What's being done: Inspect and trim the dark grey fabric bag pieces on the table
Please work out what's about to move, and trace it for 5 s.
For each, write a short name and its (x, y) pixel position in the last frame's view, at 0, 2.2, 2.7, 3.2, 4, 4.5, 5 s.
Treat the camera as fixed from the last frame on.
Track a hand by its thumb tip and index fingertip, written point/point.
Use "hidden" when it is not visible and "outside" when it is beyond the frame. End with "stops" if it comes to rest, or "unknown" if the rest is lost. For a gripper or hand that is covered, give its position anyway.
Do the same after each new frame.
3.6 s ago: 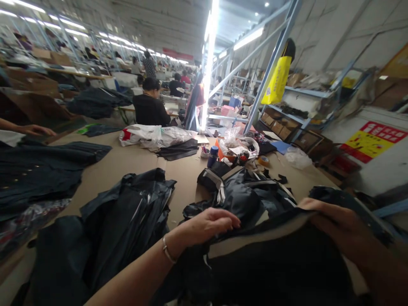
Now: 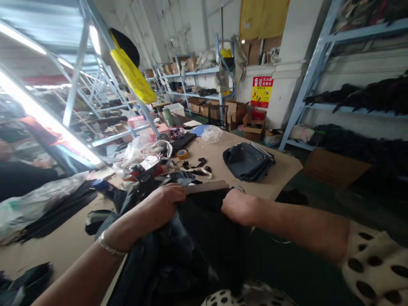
dark grey fabric bag piece: (207, 234) hidden (240, 144) stops
dark grey fabric bag piece: outside outside (241, 209) (243, 182) stops
dark grey fabric bag piece: hidden hidden hidden (146, 233) (215, 147) (220, 163) (250, 113)

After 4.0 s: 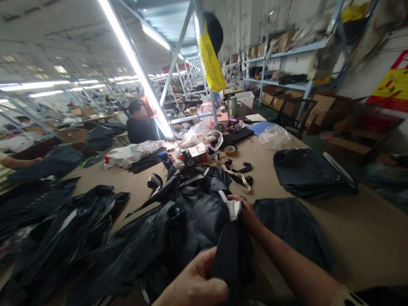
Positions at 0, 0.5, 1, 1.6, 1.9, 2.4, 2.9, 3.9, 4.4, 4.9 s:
dark grey fabric bag piece: (229, 251) (224, 291) hidden (282, 258) (297, 248) (319, 233) stops
dark grey fabric bag piece: hidden hidden hidden hidden (228, 211) (226, 208) (240, 230) (237, 216) (260, 242) (237, 244)
left hand: (228, 279)/(237, 253) (177, 231)/(187, 231) (209, 207)/(216, 209) (238, 220)/(236, 211) (208, 225)/(206, 224) (208, 228)/(207, 229) (222, 208)/(229, 215) (248, 232)/(245, 216) (244, 293)/(261, 266) (200, 214)/(205, 217)

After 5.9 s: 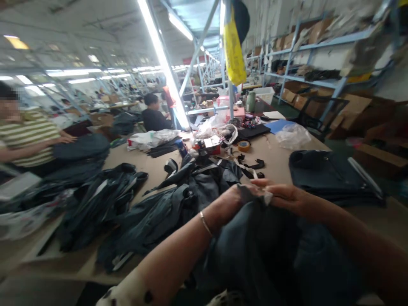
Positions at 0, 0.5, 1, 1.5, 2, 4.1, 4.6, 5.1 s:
dark grey fabric bag piece: (255, 247) (271, 245) (282, 244) (282, 244) (282, 244) (282, 244) (282, 244) hidden
dark grey fabric bag piece: hidden (181, 207) (184, 206) (171, 240) (166, 218) (185, 226) (215, 250) (294, 232)
left hand: (261, 204)/(256, 203) (162, 194)/(164, 192) (146, 198)/(152, 197) (162, 215)/(165, 216) (160, 211)/(167, 207) (163, 190)/(164, 196) unknown

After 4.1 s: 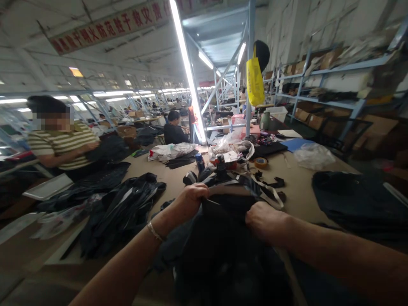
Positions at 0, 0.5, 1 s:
dark grey fabric bag piece: (226, 242) (259, 275) (333, 270)
right hand: (247, 233)/(254, 236) (268, 225)/(263, 230) (361, 264)/(356, 252)

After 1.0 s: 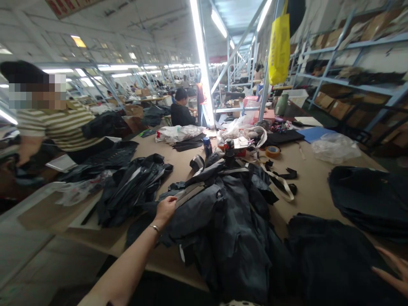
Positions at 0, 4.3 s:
dark grey fabric bag piece: (194, 212) (332, 256)
left hand: (176, 202)/(177, 200) (189, 212)/(188, 215)
right hand: (372, 263)/(367, 251) (311, 248)/(304, 238)

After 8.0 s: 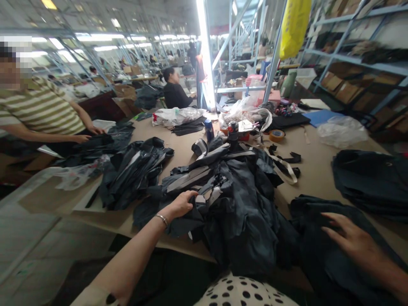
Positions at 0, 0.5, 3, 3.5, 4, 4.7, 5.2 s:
dark grey fabric bag piece: (204, 208) (205, 219) (296, 225) (318, 240) (339, 216) (358, 251) (344, 249)
left hand: (188, 206)/(198, 195) (196, 198)/(199, 200) (236, 176)/(237, 182) (263, 173)/(258, 176) (263, 146)/(281, 158) (232, 203)/(228, 206) (187, 206)/(190, 200)

